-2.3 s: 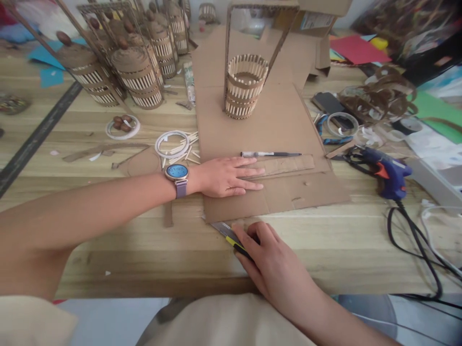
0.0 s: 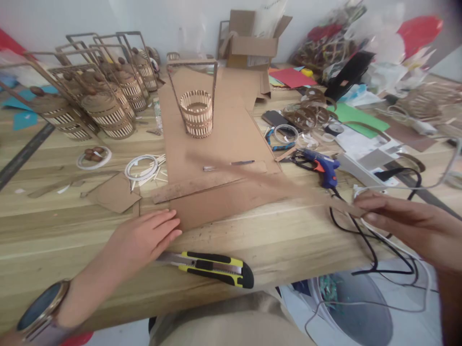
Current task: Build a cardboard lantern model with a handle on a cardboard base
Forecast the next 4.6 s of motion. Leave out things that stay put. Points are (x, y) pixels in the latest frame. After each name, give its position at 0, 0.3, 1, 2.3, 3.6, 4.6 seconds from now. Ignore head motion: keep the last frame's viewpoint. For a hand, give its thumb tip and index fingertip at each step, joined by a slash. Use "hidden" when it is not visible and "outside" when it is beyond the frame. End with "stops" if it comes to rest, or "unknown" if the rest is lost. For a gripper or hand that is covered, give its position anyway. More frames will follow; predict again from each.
long narrow cardboard strip: (273, 183) (228, 172) (201, 167) (195, 166) (208, 155) (198, 159)
left hand: (175, 230)/(181, 222) (194, 215)/(200, 212) (213, 195)/(206, 210) (210, 202)/(207, 208) (219, 210)/(206, 218) (213, 209)/(211, 214)
right hand: (361, 209)/(345, 212) (244, 206)/(243, 202) (206, 207)/(214, 213) (212, 214)/(210, 211) (211, 213)/(222, 214) (215, 222)/(209, 222)

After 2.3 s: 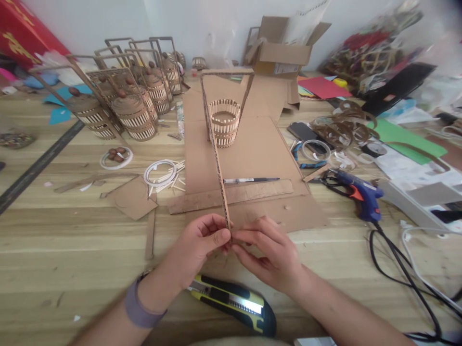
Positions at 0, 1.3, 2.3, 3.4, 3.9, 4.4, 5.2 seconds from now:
long narrow cardboard strip: (222, 185) (236, 174) (226, 177) (226, 176) (229, 173) (228, 173) (227, 169)
left hand: (237, 231)/(229, 232) (244, 239)/(226, 243) (241, 241)/(233, 241) (241, 232)/(226, 241) (239, 239)/(229, 240) (240, 239)/(230, 242) (230, 243)/(235, 247)
right hand: (236, 242)/(233, 239) (235, 242)/(245, 242) (238, 252)/(234, 254) (241, 248)/(237, 244) (244, 242)/(237, 242) (243, 245)/(239, 248) (243, 237)/(237, 244)

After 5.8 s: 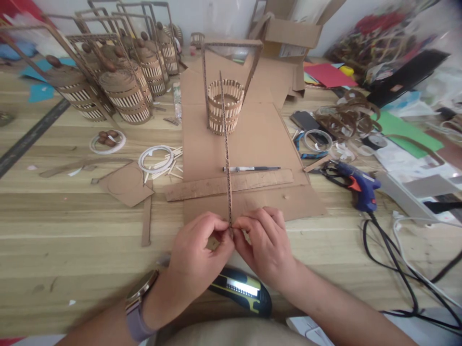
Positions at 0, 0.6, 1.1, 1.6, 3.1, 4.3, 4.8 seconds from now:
long narrow cardboard strip: (227, 154) (229, 155) (230, 159) (232, 160) (238, 161) (237, 158) (237, 158)
left hand: (224, 229)/(229, 237) (222, 229)/(225, 238) (224, 235)/(228, 245) (223, 238)/(228, 249) (233, 231)/(235, 245) stops
right hand: (238, 225)/(233, 233) (237, 225)/(234, 235) (240, 234)/(235, 234) (245, 230)/(240, 239) (243, 231)/(237, 238) (243, 231)/(237, 240) (243, 227)/(242, 236)

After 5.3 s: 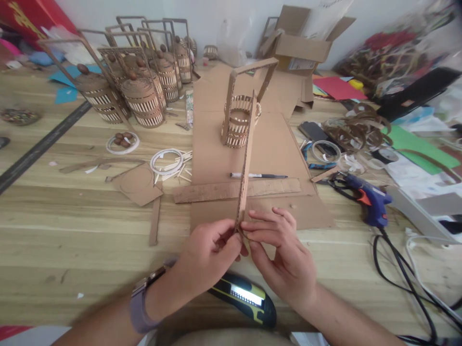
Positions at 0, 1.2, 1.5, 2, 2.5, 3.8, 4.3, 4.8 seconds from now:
long narrow cardboard strip: (247, 165) (252, 166) (251, 165) (254, 169) (253, 165) (283, 214) (266, 169) (269, 181)
left hand: (240, 234)/(244, 247) (237, 235)/(235, 253) (239, 234)/(242, 248) (231, 236)/(232, 254) (237, 234)/(236, 253) unknown
right hand: (253, 235)/(250, 242) (252, 238)/(245, 244) (251, 241)/(243, 243) (254, 241)/(247, 250) (254, 241)/(247, 247) (271, 226)/(252, 213) (264, 216)/(262, 202) (251, 224)/(246, 226)

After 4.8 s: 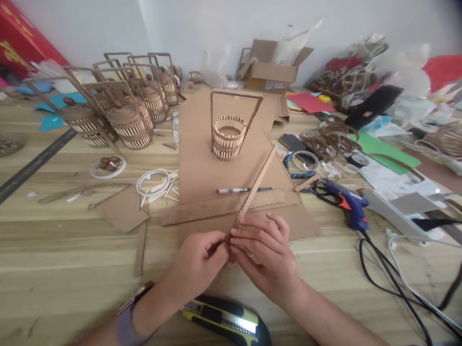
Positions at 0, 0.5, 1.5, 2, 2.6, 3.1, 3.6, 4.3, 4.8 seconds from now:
yellow and black utility knife: (225, 320) (225, 320) (225, 320) (208, 306) (240, 287) (253, 236) (245, 245) (246, 247) (257, 253)
long narrow cardboard strip: (250, 197) (242, 197) (249, 198) (232, 185) (227, 180) (227, 182) (235, 186) (238, 189) (242, 190)
left hand: (226, 245)/(222, 262) (232, 244)/(234, 254) (232, 241)/(234, 258) (216, 223)/(215, 237) (213, 218)/(211, 234) (214, 218)/(215, 228) (218, 223)/(226, 228) (223, 231)/(234, 230) (223, 229)/(236, 225)
right hand: (235, 243)/(230, 245) (237, 243)/(233, 248) (243, 239)/(238, 238) (210, 323)/(213, 297) (243, 302)/(222, 290) (246, 250)/(236, 214) (239, 249)/(228, 222) (236, 249)/(221, 222) (240, 248)/(225, 221)

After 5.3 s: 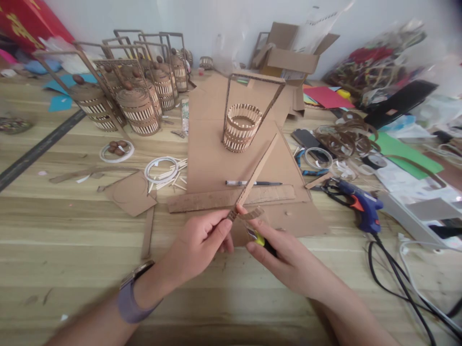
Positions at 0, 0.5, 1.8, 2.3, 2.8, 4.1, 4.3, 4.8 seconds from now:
yellow and black utility knife: (264, 244) (277, 258) (249, 270) stops
long narrow cardboard strip: (254, 177) (267, 180) (257, 190) (253, 193) (250, 192) (248, 193) (249, 194) (255, 190)
left hand: (233, 219)/(243, 222) (237, 225)/(249, 226) (244, 237)/(246, 246) (242, 240)/(244, 254) (242, 239)/(245, 249) (245, 240)/(250, 249) (242, 242)/(246, 251) (243, 235)/(246, 248)
right hand: (247, 244)/(231, 218) (254, 240)/(233, 213) (249, 236)/(241, 233) (252, 238)/(246, 240) (247, 240)/(247, 238) (253, 236)/(250, 242) (253, 237)/(250, 244) (248, 237)/(245, 237)

